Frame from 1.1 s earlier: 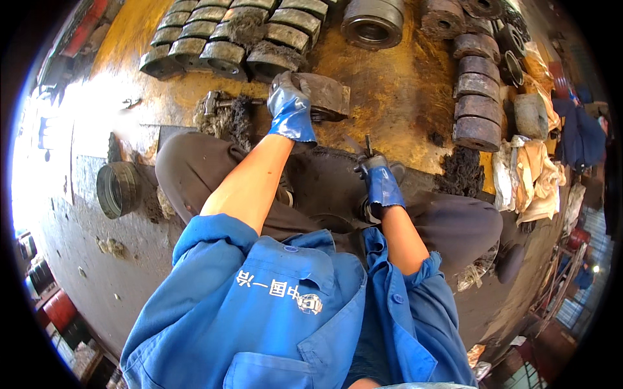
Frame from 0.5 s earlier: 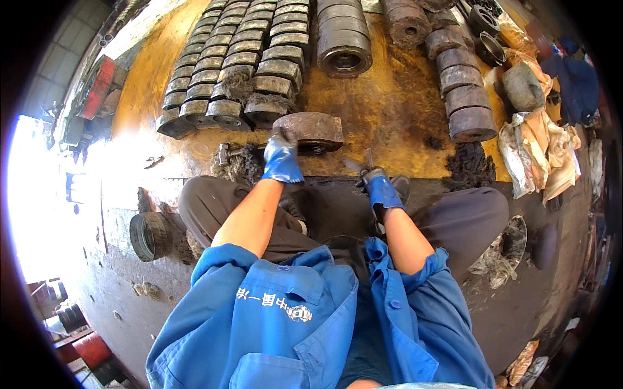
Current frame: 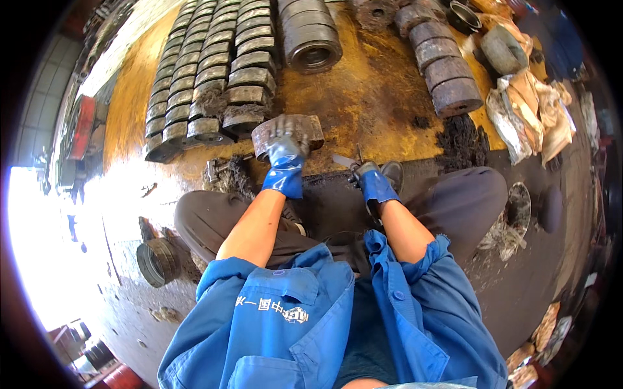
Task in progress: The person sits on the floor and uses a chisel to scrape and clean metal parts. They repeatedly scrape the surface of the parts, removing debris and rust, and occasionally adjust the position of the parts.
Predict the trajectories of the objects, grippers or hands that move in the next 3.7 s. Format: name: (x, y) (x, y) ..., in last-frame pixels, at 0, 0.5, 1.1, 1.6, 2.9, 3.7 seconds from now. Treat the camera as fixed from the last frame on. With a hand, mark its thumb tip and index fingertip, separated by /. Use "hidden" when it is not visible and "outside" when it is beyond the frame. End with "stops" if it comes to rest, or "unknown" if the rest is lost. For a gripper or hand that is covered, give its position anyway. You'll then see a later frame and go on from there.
rusty curved metal block: (288, 133) (296, 133) (275, 138) (282, 137) (288, 142) (303, 143)
flat steel scraper with metal rod: (351, 163) (343, 166) (356, 164) (485, 100) (451, 84) (403, 84)
left hand: (304, 135)/(290, 119) (288, 134)/(274, 121) (253, 133)/(242, 128) (258, 130)/(254, 131) (261, 158)/(255, 152) (279, 165)/(277, 167)
right hand: (350, 163)/(350, 178) (343, 167)/(343, 179) (354, 163)/(355, 170) (479, 102)/(471, 87) (507, 149)/(484, 126) (415, 93)/(409, 102)

